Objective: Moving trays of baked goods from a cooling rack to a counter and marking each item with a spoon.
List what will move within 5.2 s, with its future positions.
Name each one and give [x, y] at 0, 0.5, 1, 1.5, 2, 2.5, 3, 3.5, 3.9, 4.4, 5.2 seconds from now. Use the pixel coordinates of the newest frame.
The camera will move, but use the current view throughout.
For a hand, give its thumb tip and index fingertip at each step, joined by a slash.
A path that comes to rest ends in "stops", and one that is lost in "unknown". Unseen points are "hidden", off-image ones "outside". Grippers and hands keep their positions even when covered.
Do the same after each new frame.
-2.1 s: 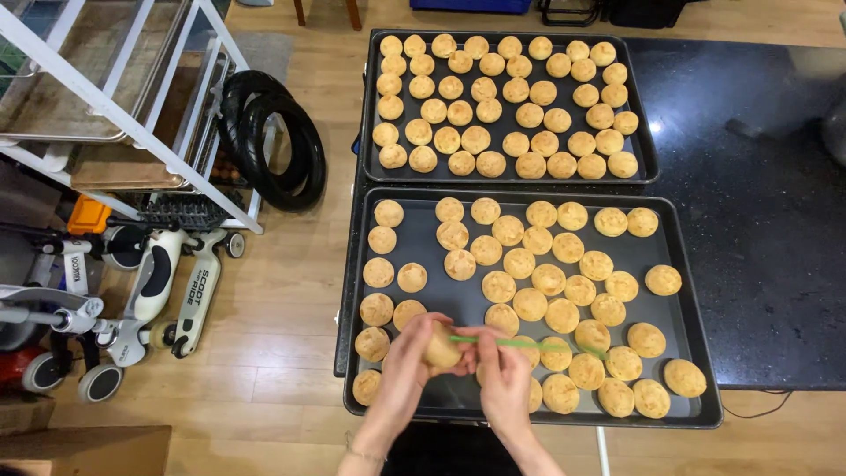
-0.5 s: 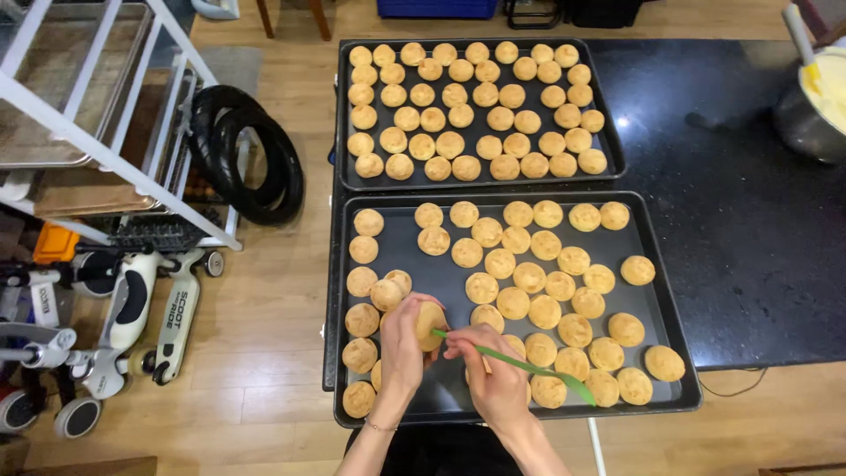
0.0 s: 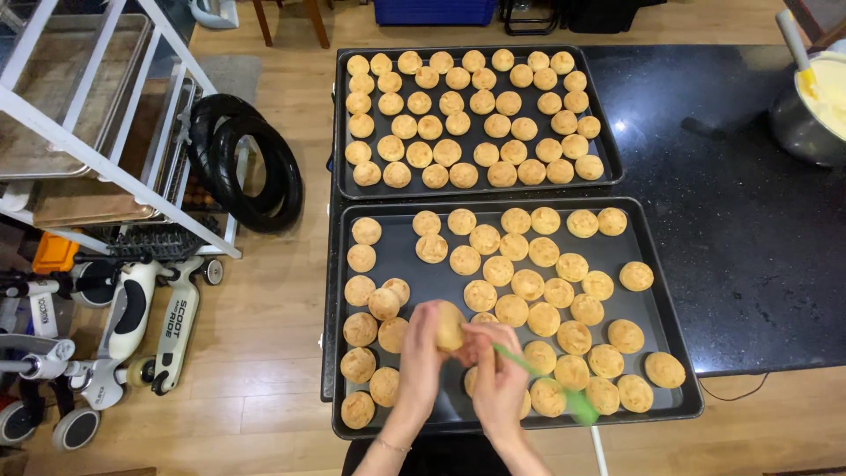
green long-handled spoon: [531, 372] [569, 338] [592, 336] [542, 345] [536, 321] [594, 342] [593, 330] [522, 349] [546, 363] [561, 337] [555, 378]
round golden puff pastry: [448, 327] [392, 257] [395, 260] stops
round golden puff pastry: [431, 249] [431, 249] [435, 247] [429, 332] [451, 348] [390, 222] [400, 230] stops
round golden puff pastry: [426, 223] [426, 223] [426, 223] [426, 223] [426, 223] [426, 223] [451, 249] [435, 345] [465, 351] [440, 372] [428, 385]
round golden puff pastry: [473, 382] [473, 382] [473, 382] [473, 382] [473, 382] [473, 382] [473, 382] [473, 382] [473, 382] [473, 382] [461, 356]
left hand: [433, 309]/[454, 314] [408, 267]/[399, 246] [441, 259]/[426, 235] [416, 293]/[449, 319] [454, 334]/[465, 326] [412, 234]/[399, 210] [444, 234]/[454, 235] [424, 311]/[451, 336] [453, 326]/[471, 329] [454, 383]/[445, 351] [443, 328]/[480, 349]
right hand: [482, 334]/[465, 331] [545, 323]/[518, 324] [558, 315]/[528, 315] [487, 330]/[460, 336] [491, 323]/[472, 340] [565, 319]/[533, 319] [552, 306]/[518, 311] [472, 342]/[457, 349] [500, 345]/[478, 343] [534, 339]/[510, 349] [517, 363]/[493, 365]

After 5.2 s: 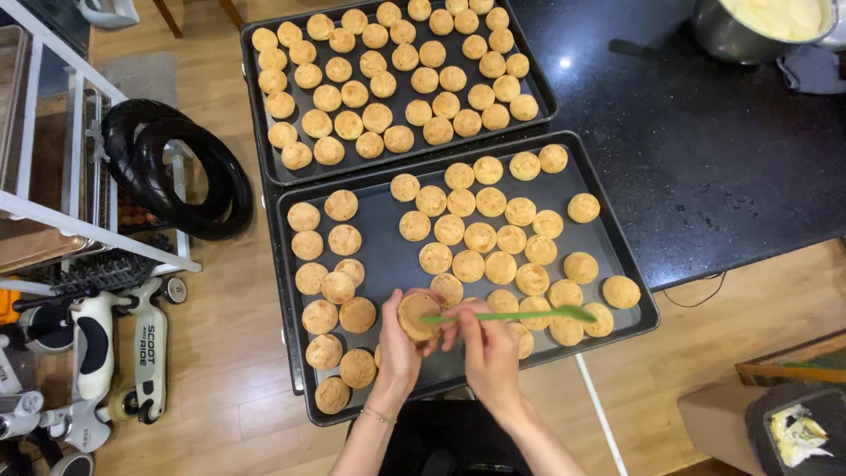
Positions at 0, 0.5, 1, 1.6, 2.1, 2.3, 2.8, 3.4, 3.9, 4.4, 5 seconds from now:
green long-handled spoon: [510, 316] [520, 321] [531, 316] [573, 306] [503, 331] [497, 331] [520, 301] [584, 290] [535, 299] [486, 325] [526, 351]
round golden puff pastry: [419, 315] [433, 313] [440, 322] hidden hidden hidden hidden [415, 317] stops
round golden puff pastry: [447, 288] [447, 288] [447, 288] [440, 286] [417, 319] [425, 323] [439, 316] [399, 294] [376, 281] stops
round golden puff pastry: [435, 258] [435, 258] [435, 258] [435, 258] [435, 258] [435, 258] [435, 258] [435, 258] [436, 288] [418, 305] [445, 290]
left hand: [398, 292]/[438, 304] [417, 293]/[445, 299] [456, 334]/[443, 305] [443, 290]/[443, 268] [392, 291]/[432, 307] [407, 295]/[442, 311] [449, 312]/[449, 294] [434, 272]/[411, 248] [421, 258]/[456, 276] [399, 277]/[433, 297] [440, 282]/[452, 267]
right hand: [471, 310]/[449, 316] [475, 315]/[449, 322] [505, 311]/[484, 321] [532, 295]/[506, 305] [453, 321]/[439, 320] [444, 329]/[432, 326] [475, 301]/[457, 316] [551, 277]/[525, 283] [495, 291]/[471, 296] [436, 317]/[426, 317] [487, 322]/[469, 307]

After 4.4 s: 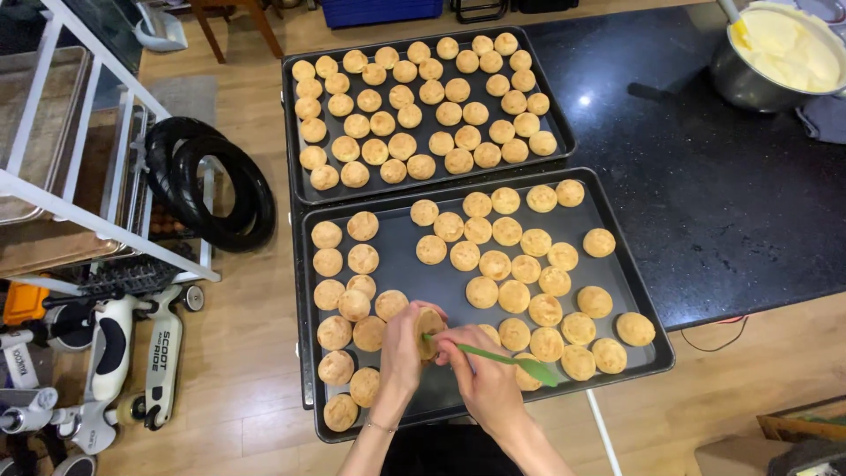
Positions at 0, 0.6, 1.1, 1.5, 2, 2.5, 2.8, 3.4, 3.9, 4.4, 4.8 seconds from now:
green long-handled spoon: [493, 356] [532, 384] [524, 390] [567, 308] [563, 318] [532, 310] [540, 292] [609, 321] [539, 308] [522, 318] [514, 313]
round golden puff pastry: [428, 332] [455, 318] [451, 317] [395, 272] [388, 277] stops
round golden puff pastry: [431, 249] [431, 249] [431, 249] [431, 249] [443, 279] [442, 312] [457, 314] [409, 266] [386, 243] stops
round golden puff pastry: [424, 213] [424, 213] [424, 213] [424, 213] [424, 213] [424, 213] [424, 213] [423, 206] [428, 296] [429, 333] [436, 313]
left hand: [411, 303]/[443, 325] [450, 311]/[463, 297] [470, 340]/[448, 296] [419, 290]/[394, 261] [429, 254]/[454, 269] [430, 285]/[459, 294] [466, 318]/[469, 293] [417, 219]/[440, 202] [414, 261]/[448, 285] [421, 298]/[446, 319] [440, 312]/[454, 292]
right hand: [446, 344]/[435, 343] [494, 352]/[477, 337] [485, 341]/[471, 331] [541, 296]/[510, 306] [522, 299]/[496, 301] [484, 303]/[456, 318] [499, 297]/[480, 315] [578, 303]/[547, 301] [499, 293]/[471, 296] [472, 315]/[444, 323] [493, 309]/[472, 314]

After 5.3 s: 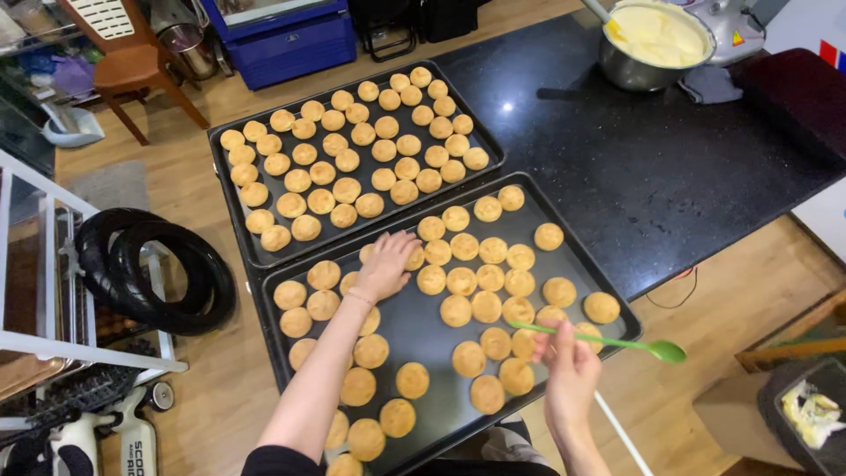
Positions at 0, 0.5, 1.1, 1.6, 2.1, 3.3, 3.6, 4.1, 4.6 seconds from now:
green long-handled spoon: [595, 340] [602, 279] [612, 307] [592, 293] [583, 326] [570, 346] [605, 312] [578, 342] [565, 346]
round golden puff pastry: [412, 257] [486, 313] [570, 336] [398, 387] stops
round golden puff pastry: [486, 394] [486, 394] [486, 394] [486, 394] [476, 394] [463, 408] [434, 420] [460, 423] [460, 423]
round golden puff pastry: [469, 360] [469, 360] [469, 360] [469, 360] [469, 360] [469, 360] [469, 360] [485, 371] [501, 359]
left hand: [407, 277]/[416, 241] [446, 298]/[487, 293] [582, 340]/[549, 317] [427, 381]/[404, 372] [471, 389]/[470, 377] [491, 413]/[460, 388] [481, 390]/[456, 365] [463, 352]/[498, 353] [483, 350]/[496, 334]
right hand: [565, 325]/[543, 325] [563, 284]/[538, 299] [582, 321]/[569, 328] [562, 303]/[544, 318] [550, 335]/[532, 352] [541, 351]/[524, 371] [571, 315]/[550, 330] [542, 350]/[524, 362] [536, 347]/[515, 353]

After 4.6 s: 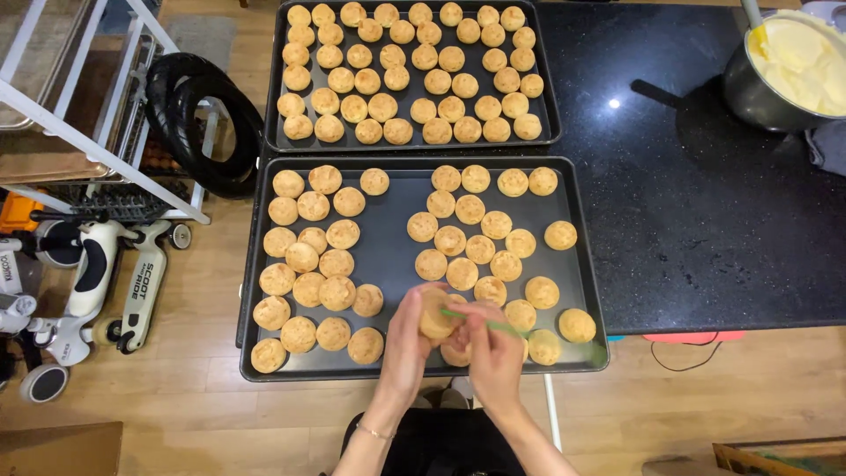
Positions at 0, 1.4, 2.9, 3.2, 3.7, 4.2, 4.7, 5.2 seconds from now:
green long-handled spoon: [500, 327] [527, 321] [585, 303] [587, 303] [516, 335] [534, 291] [598, 309] [546, 305]
round golden puff pastry: [438, 313] [396, 328] stops
round golden puff pastry: [455, 352] [434, 309] [379, 254] [390, 257] stops
round golden puff pastry: [431, 264] [431, 264] [431, 264] [436, 260] [443, 309] [449, 303] [375, 233] [375, 233]
round golden puff pastry: [422, 226] [422, 226] [422, 226] [422, 226] [422, 226] [422, 226] [422, 226] [444, 278]
left hand: [418, 294]/[444, 288] [418, 278]/[456, 305] [395, 273]/[395, 239] [446, 275]/[430, 238] [429, 280]/[458, 297] [460, 305]/[459, 280] [412, 237]/[410, 203] [425, 246]/[464, 266]
right hand: [471, 314]/[449, 311] [481, 311]/[463, 314] [553, 291]/[526, 295] [552, 289]/[522, 298] [463, 317]/[450, 320] [492, 293]/[473, 308] [567, 290]/[540, 287] [508, 287]/[483, 287]

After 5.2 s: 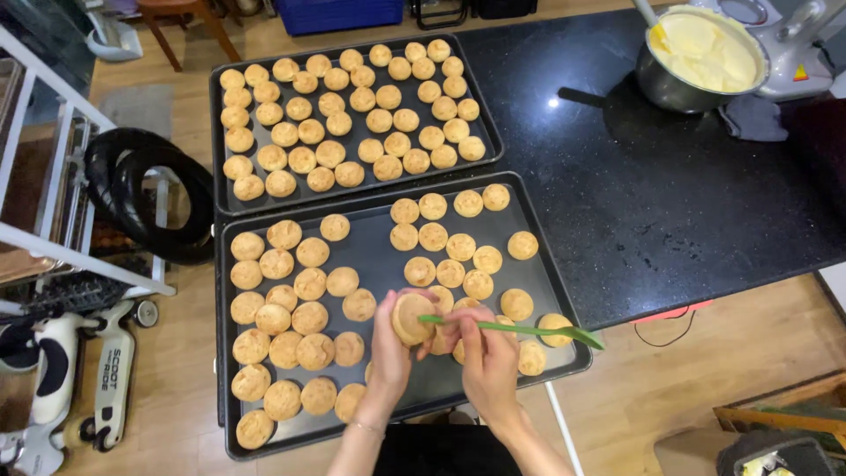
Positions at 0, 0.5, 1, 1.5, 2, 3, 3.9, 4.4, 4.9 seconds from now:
green long-handled spoon: [513, 328] [508, 329] [517, 302] [573, 312] [522, 317] [559, 314] [523, 357] [529, 346] [520, 337]
round golden puff pastry: [414, 319] [425, 342] [416, 302] [352, 259] stops
round golden puff pastry: [419, 271] [419, 271] [419, 271] [420, 270] [417, 316] [319, 302] stops
round golden puff pastry: [440, 340] [440, 340] [440, 340] [440, 340] [440, 340] [440, 340] [429, 353] [450, 367] [408, 353]
left hand: [389, 291]/[431, 303] [407, 317]/[441, 329] [425, 307]/[420, 281] [412, 284]/[426, 258] [395, 286]/[433, 297] [354, 308]/[314, 285] [411, 322]/[447, 346] [443, 344]/[466, 347] [426, 368]/[413, 330]
right hand: [473, 319]/[451, 322] [464, 329]/[439, 340] [508, 297]/[487, 311] [546, 301]/[520, 308] [474, 308]/[450, 320] [538, 304]/[514, 310] [478, 352]/[461, 358] [499, 344]/[470, 353] [503, 331]/[478, 343]

